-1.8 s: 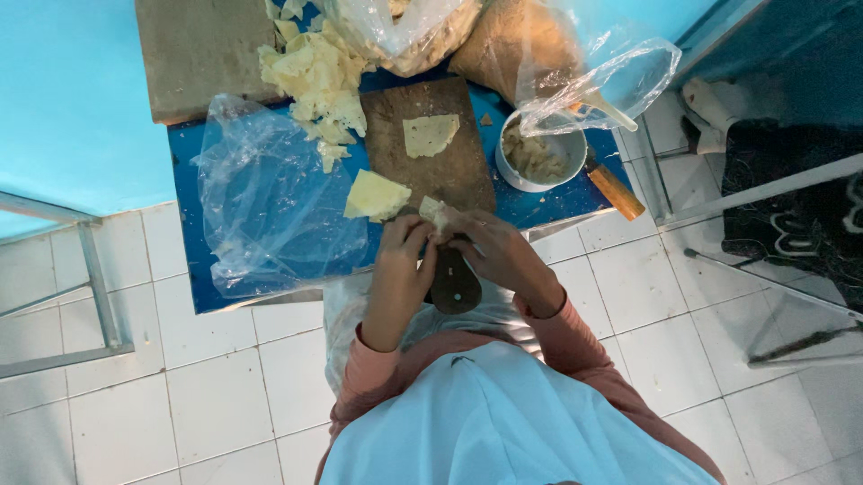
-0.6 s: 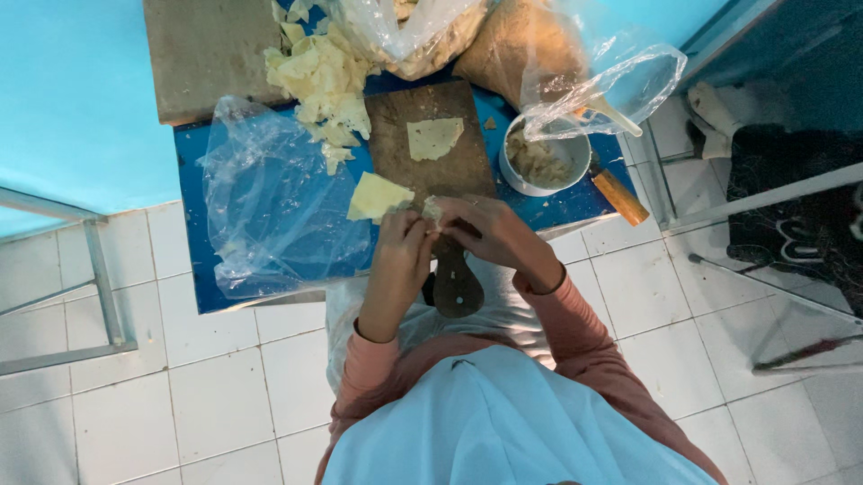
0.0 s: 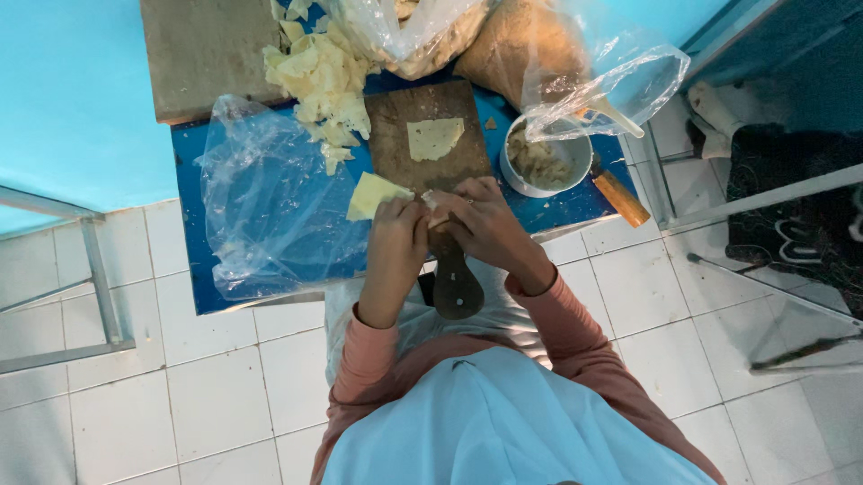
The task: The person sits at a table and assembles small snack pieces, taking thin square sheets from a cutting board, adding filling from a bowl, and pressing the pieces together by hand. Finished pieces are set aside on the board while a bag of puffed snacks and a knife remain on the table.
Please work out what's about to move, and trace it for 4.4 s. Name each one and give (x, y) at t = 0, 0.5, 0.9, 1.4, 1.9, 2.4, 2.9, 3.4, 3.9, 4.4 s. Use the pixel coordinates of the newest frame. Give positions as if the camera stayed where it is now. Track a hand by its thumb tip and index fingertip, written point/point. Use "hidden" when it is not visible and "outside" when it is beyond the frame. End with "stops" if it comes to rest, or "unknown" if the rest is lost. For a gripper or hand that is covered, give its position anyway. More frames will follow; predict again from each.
thin pastry wrapper: (429, 206) (426, 204) (427, 201) (437, 216) (543, 13) hidden hidden hidden hidden hidden
thin pastry wrapper with ragged edge: (434, 139) (434, 139) (434, 139) (434, 139) (434, 139) (442, 137) (454, 170) (454, 229) stops
white plastic spoon: (610, 112) (610, 112) (610, 112) (610, 112) (614, 114) (618, 116) (622, 114) (521, 211) (476, 229) (630, 147)
left hand: (424, 219)/(426, 213) (419, 213)/(419, 207) (414, 208)/(418, 197) (430, 231)/(429, 208) (415, 226)/(408, 207) (451, 156)/(444, 140) (444, 179)/(449, 162) (440, 247)/(415, 235) (435, 238)/(421, 231) (433, 239)/(424, 222)
right hand: (446, 222)/(434, 196) (441, 216)/(429, 193) (438, 207)/(425, 171) (449, 211)/(445, 162) (525, 36)/outside (628, 135)/(652, 109) (655, 105)/(670, 87) (563, 211)/(572, 194) (506, 243)/(512, 238) (664, 160)/(691, 146)

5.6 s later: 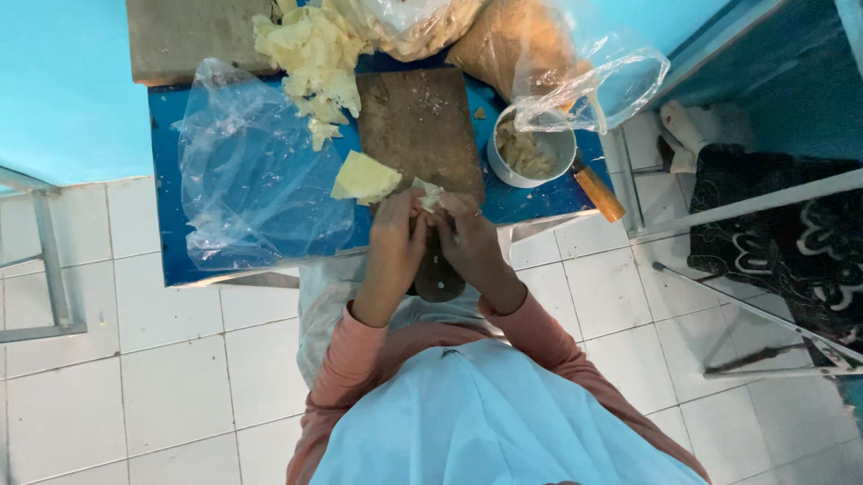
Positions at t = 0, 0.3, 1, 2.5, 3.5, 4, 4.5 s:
small stack of yellow pastry wrappers: (365, 178) (365, 178) (365, 178) (365, 178) (370, 180) (388, 190) (403, 190)
left hand: (422, 216)/(422, 198) (421, 221)/(422, 209) (417, 211)/(422, 197) (413, 198)/(416, 188) (368, 189)/(337, 178) (373, 189)/(386, 184) (382, 192)/(377, 189)
right hand: (436, 217)/(442, 197) (445, 225)/(441, 198) (440, 208)/(434, 174) (432, 189)/(423, 163) (458, 43)/outside (400, 205)/(411, 172) (469, 163)/(477, 135)

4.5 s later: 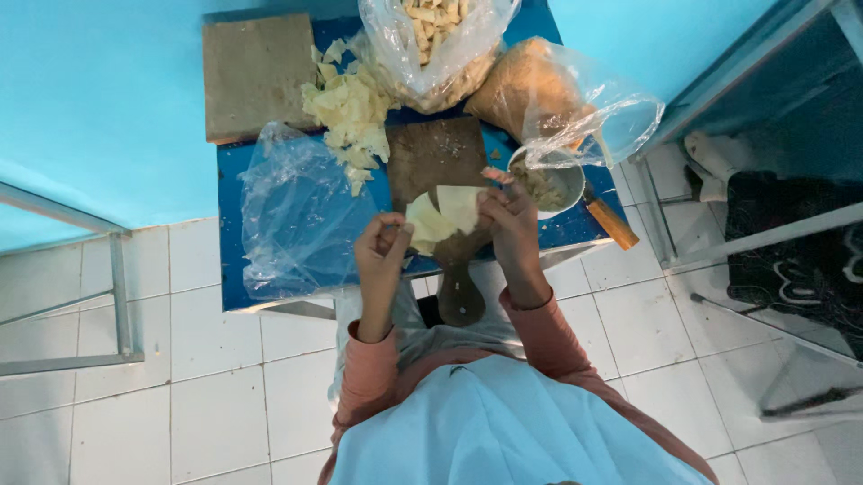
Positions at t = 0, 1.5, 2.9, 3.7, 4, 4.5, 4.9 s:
small stack of yellow pastry wrappers: (426, 224) (418, 190) (414, 204) (412, 209) (424, 205) (387, 205) (397, 209)
translucent square pastry sheet: (462, 206) (446, 177) stops
translucent square pastry sheet: hidden hidden hidden (464, 214) (448, 228) (458, 211) (459, 221)
left hand: (408, 226)/(404, 224) (425, 206)/(418, 203) (398, 203)/(407, 205) (410, 210)/(408, 196) (427, 214)/(425, 208) (377, 202)/(383, 200) (388, 208)/(396, 207)
right hand: (484, 199)/(491, 174) (434, 219)/(450, 177) (434, 222)/(446, 186) (486, 189)/(496, 166) (456, 215)/(465, 195) (467, 212)/(463, 192) (460, 214)/(453, 195)

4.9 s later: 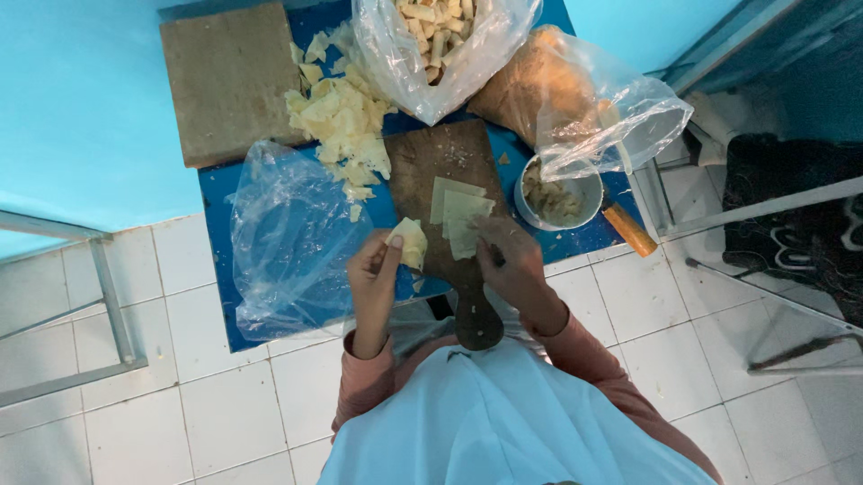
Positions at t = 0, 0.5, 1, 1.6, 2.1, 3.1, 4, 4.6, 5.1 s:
small stack of yellow pastry wrappers: (409, 242) (404, 244) (421, 250) (410, 265) (463, 265) hidden hidden hidden hidden
left hand: (398, 241)/(406, 238) (394, 242)/(401, 235) (400, 247)/(416, 254) (403, 268)/(391, 249) (456, 264)/(451, 235) (506, 310)/(500, 248) (475, 287)/(458, 253) (476, 276)/(471, 266) (484, 283)/(475, 254)
right hand: (476, 244)/(469, 228) (464, 227)/(456, 197) (436, 250)/(434, 214) (433, 240)/(423, 183) (480, 261)/(482, 244) (549, 233)/(553, 214) (535, 242)/(561, 205) (500, 258)/(509, 224) (553, 233)/(561, 220)

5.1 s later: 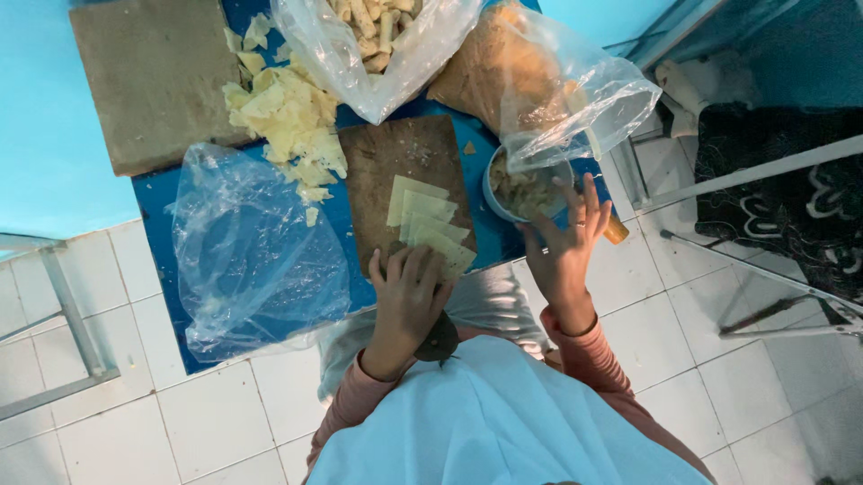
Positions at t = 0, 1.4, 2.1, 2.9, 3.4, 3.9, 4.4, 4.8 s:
left hand: (452, 285)/(440, 256) (433, 284)/(426, 256) (433, 282)/(421, 252) (429, 276)/(413, 240) stops
right hand: (520, 228)/(527, 215) (454, 261)/(433, 232) (443, 257)/(421, 235) (434, 272)/(412, 230) (446, 231)/(432, 223) (436, 232)/(416, 200) (437, 219)/(415, 194) (428, 217)/(414, 192)

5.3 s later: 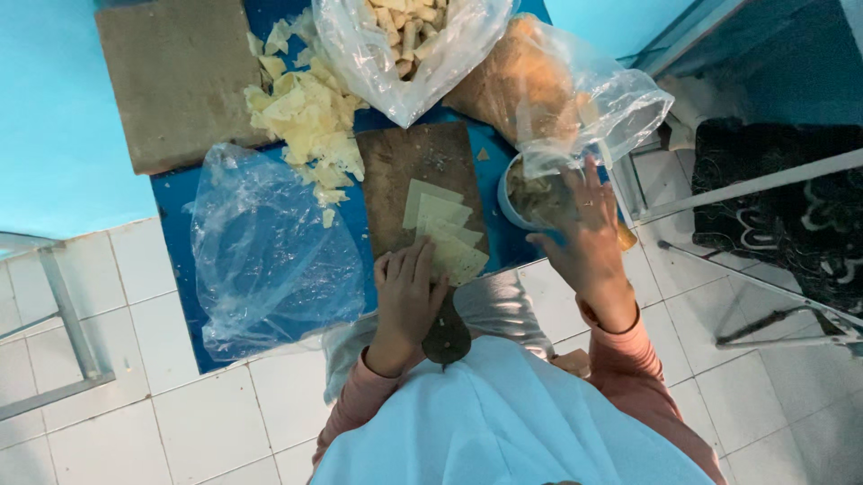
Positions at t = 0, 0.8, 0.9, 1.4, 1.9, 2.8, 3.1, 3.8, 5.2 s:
white plastic spoon: (601, 145) (601, 145) (601, 145) (601, 145) (601, 145) (601, 145) (601, 145) (602, 138) (616, 165)
translucent square pastry sheet: (462, 263) (462, 263) (462, 263) (462, 263) (462, 263) (462, 263) (462, 263) (462, 263) (443, 276)
left hand: (445, 274)/(430, 241) (433, 252)/(421, 221) (433, 249)/(421, 218) (431, 251)/(419, 218) (431, 251)/(419, 220) (430, 251)/(420, 222) (430, 252)/(417, 226) (446, 286)/(436, 280) (427, 285)/(416, 270)
right hand: (535, 243)/(540, 215) (483, 233)/(460, 204) (456, 231)/(437, 201) (457, 207)/(443, 184) (460, 198)/(450, 169) (459, 198)/(445, 161) (634, 181)/(684, 158) (613, 151)/(641, 115) (664, 178)/(706, 177)

